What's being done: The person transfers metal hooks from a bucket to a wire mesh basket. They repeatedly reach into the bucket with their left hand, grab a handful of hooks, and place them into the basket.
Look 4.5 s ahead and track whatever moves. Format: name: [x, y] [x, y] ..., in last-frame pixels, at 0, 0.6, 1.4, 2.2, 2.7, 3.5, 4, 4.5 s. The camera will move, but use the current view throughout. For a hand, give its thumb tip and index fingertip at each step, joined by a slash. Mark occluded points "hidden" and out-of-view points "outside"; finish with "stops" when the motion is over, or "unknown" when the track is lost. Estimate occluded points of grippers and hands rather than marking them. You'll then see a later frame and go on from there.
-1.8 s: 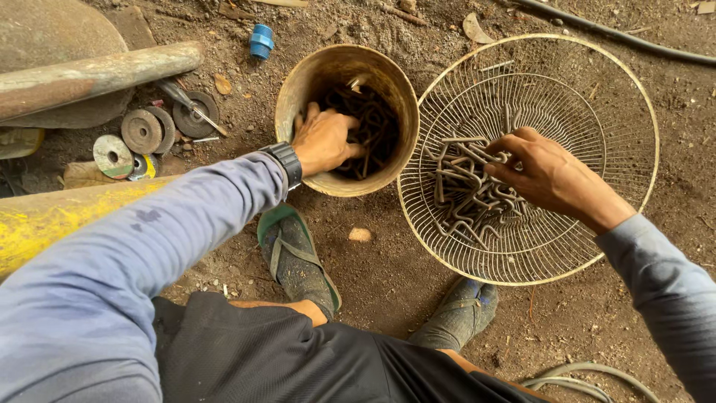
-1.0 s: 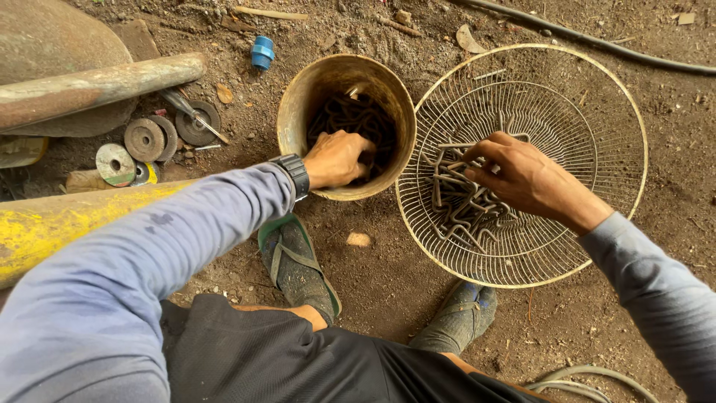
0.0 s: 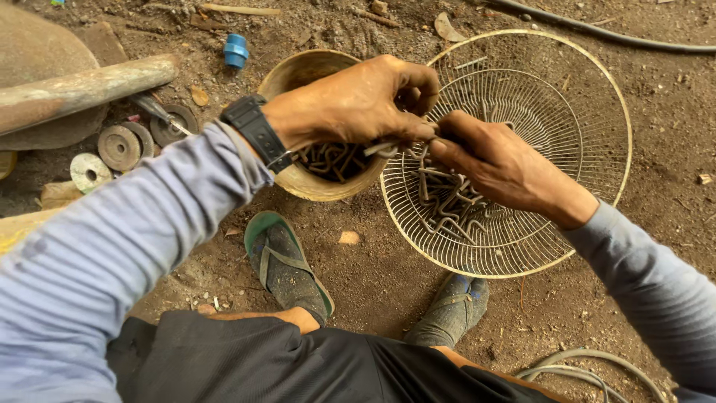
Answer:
bunch of bent metal hooks: [397, 146] [477, 157] hidden hidden hidden hidden hidden hidden
bunch of bent metal hooks: hidden hidden [345, 119] [428, 109] [448, 141] hidden hidden hidden
left hand: [429, 137]/[427, 116] [326, 119]/[351, 103] [332, 127]/[348, 116] [435, 94]/[439, 93] [392, 116]/[398, 105] [327, 151]/[352, 147] [331, 140]/[352, 136] [378, 109]/[394, 101]
right hand: [437, 148]/[443, 152] [505, 171]/[506, 139] [466, 182]/[462, 156] [420, 152]/[419, 113] [467, 154]/[480, 164] [462, 189]/[458, 164] [426, 186]/[420, 167] [428, 136]/[419, 100]

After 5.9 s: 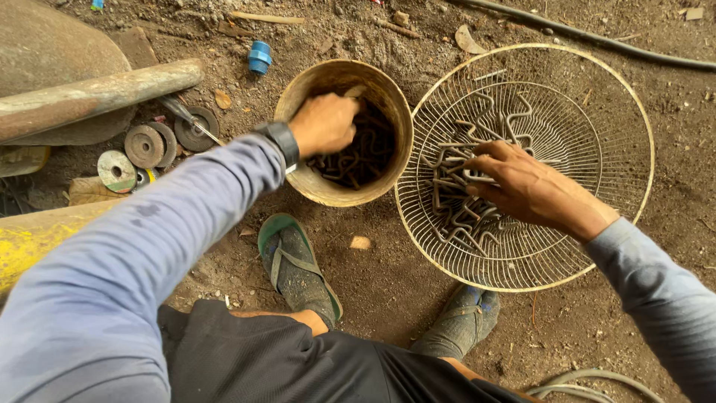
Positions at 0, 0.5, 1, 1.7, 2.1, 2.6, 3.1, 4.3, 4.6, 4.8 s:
bunch of bent metal hooks: hidden [444, 105] [498, 179] hidden hidden hidden hidden hidden hidden hidden
bunch of bent metal hooks: hidden hidden hidden hidden [356, 127] [357, 106] [505, 113] hidden hidden hidden
bunch of bent metal hooks: hidden hidden hidden hidden hidden hidden hidden [358, 142] [416, 85] [462, 84]
left hand: [340, 127]/[342, 125] [439, 121]/[460, 107] [369, 121]/[381, 110] [343, 140]/[351, 144] [367, 110]/[383, 101] [365, 104]/[361, 103] [495, 111]/[478, 98] [352, 143]/[357, 139] [414, 108]/[390, 106] [482, 91]/[476, 85]
right hand: [471, 191]/[466, 166] [448, 123]/[458, 100] [512, 170]/[518, 150] [473, 181]/[473, 160] [458, 165]/[455, 125] [439, 154]/[440, 122] [471, 127]/[476, 98] [472, 165]/[473, 140] [428, 155]/[440, 101] [451, 129]/[471, 112]

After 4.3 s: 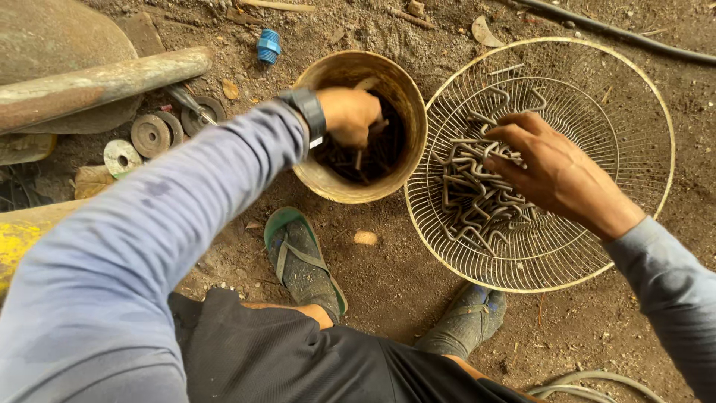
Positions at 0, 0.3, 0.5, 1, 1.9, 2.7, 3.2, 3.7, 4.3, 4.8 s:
bunch of bent metal hooks: [367, 137] [431, 80] [481, 81] [520, 159] hidden hidden hidden hidden hidden hidden
bunch of bent metal hooks: hidden hidden hidden hidden hidden [484, 130] [502, 184] hidden hidden hidden
bunch of bent metal hooks: hidden hidden hidden hidden hidden hidden hidden hidden [366, 139] [486, 121]
left hand: [361, 137]/[366, 134] [429, 104]/[404, 101] [503, 89]/[495, 82] [359, 109]/[372, 107] [335, 121]/[343, 128] [486, 137]/[497, 101] [368, 118]/[382, 121] [363, 142]/[375, 142] [373, 124]/[382, 119] [472, 113]/[487, 92]
right hand: [486, 164]/[487, 138] [442, 154]/[457, 97] [467, 127]/[489, 110] [531, 180]/[549, 177] [492, 183]/[498, 164] [508, 134]/[520, 107] [536, 185]/[542, 152] [496, 179]/[499, 155] [480, 169]/[479, 145] [486, 145]/[488, 143]

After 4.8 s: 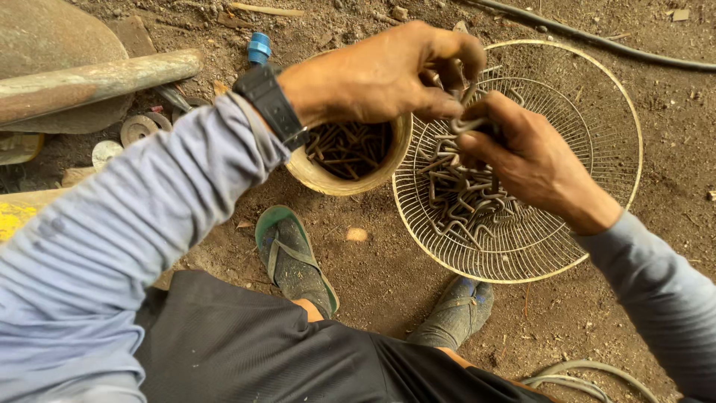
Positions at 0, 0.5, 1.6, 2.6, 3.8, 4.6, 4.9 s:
left hand: [453, 103]/[466, 84] [332, 132]/[356, 130] [382, 108]/[398, 106] [342, 142]/[342, 145] [445, 121]/[438, 131] [348, 131]/[353, 128] [346, 131]/[343, 123]
right hand: [467, 134]/[470, 134] [508, 172]/[516, 143] [445, 151]/[442, 116] [491, 158]/[496, 141] [490, 149]/[492, 145] [484, 165]/[482, 150] [485, 168]/[484, 153]

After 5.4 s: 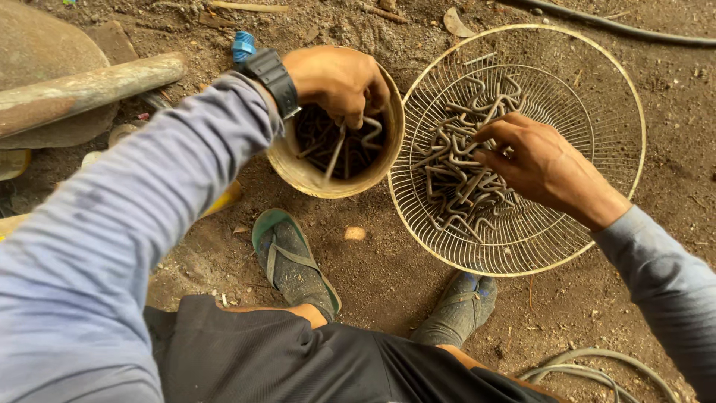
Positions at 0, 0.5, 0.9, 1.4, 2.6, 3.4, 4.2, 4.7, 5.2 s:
bunch of bent metal hooks: [351, 137] [451, 136] [478, 136] hidden hidden hidden hidden hidden hidden
bunch of bent metal hooks: hidden hidden hidden hidden hidden hidden hidden [335, 127] [384, 132]
left hand: [355, 124]/[379, 104] [449, 139]/[456, 120] [431, 130]/[432, 126] [338, 138]/[366, 127] [469, 133]/[487, 131] [341, 98]/[349, 84] [342, 107]/[356, 99] [349, 107]/[357, 96] [395, 103]/[384, 104]
right hand: [480, 158]/[479, 142] [445, 161]/[446, 118] [497, 149]/[498, 158] [494, 165]/[496, 140] [491, 138]/[481, 145] [533, 149]/[539, 126] [489, 156]/[485, 140] [454, 163]/[451, 143] [460, 161]/[458, 145]

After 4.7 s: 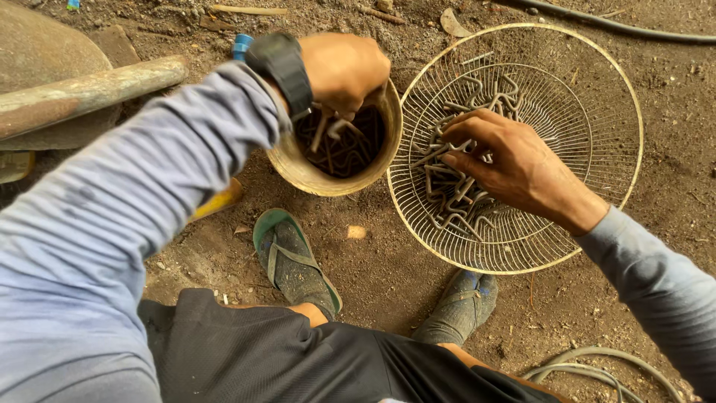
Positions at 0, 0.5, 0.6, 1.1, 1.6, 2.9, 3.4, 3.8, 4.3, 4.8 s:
bunch of bent metal hooks: [333, 127] [382, 131] [394, 132] [459, 137] hidden hidden hidden hidden hidden hidden
bunch of bent metal hooks: hidden hidden hidden hidden hidden [372, 131] [500, 125] hidden hidden hidden
left hand: [347, 107]/[355, 96] [392, 102]/[382, 103] [392, 91]/[390, 83] [475, 113]/[464, 111] [329, 119]/[340, 118] [400, 121]/[412, 102] [417, 115]/[406, 124] [329, 133]/[336, 130] [338, 127]/[344, 124] [364, 110]/[380, 87]
right hand: [452, 159]/[448, 141] [458, 158]/[455, 143] [455, 157]/[452, 126] [478, 146]/[456, 146] [510, 152]/[512, 132] [465, 152]/[460, 121] [538, 141]/[535, 140] [510, 158]/[509, 139] [487, 157]/[487, 143] [456, 135]/[454, 91]

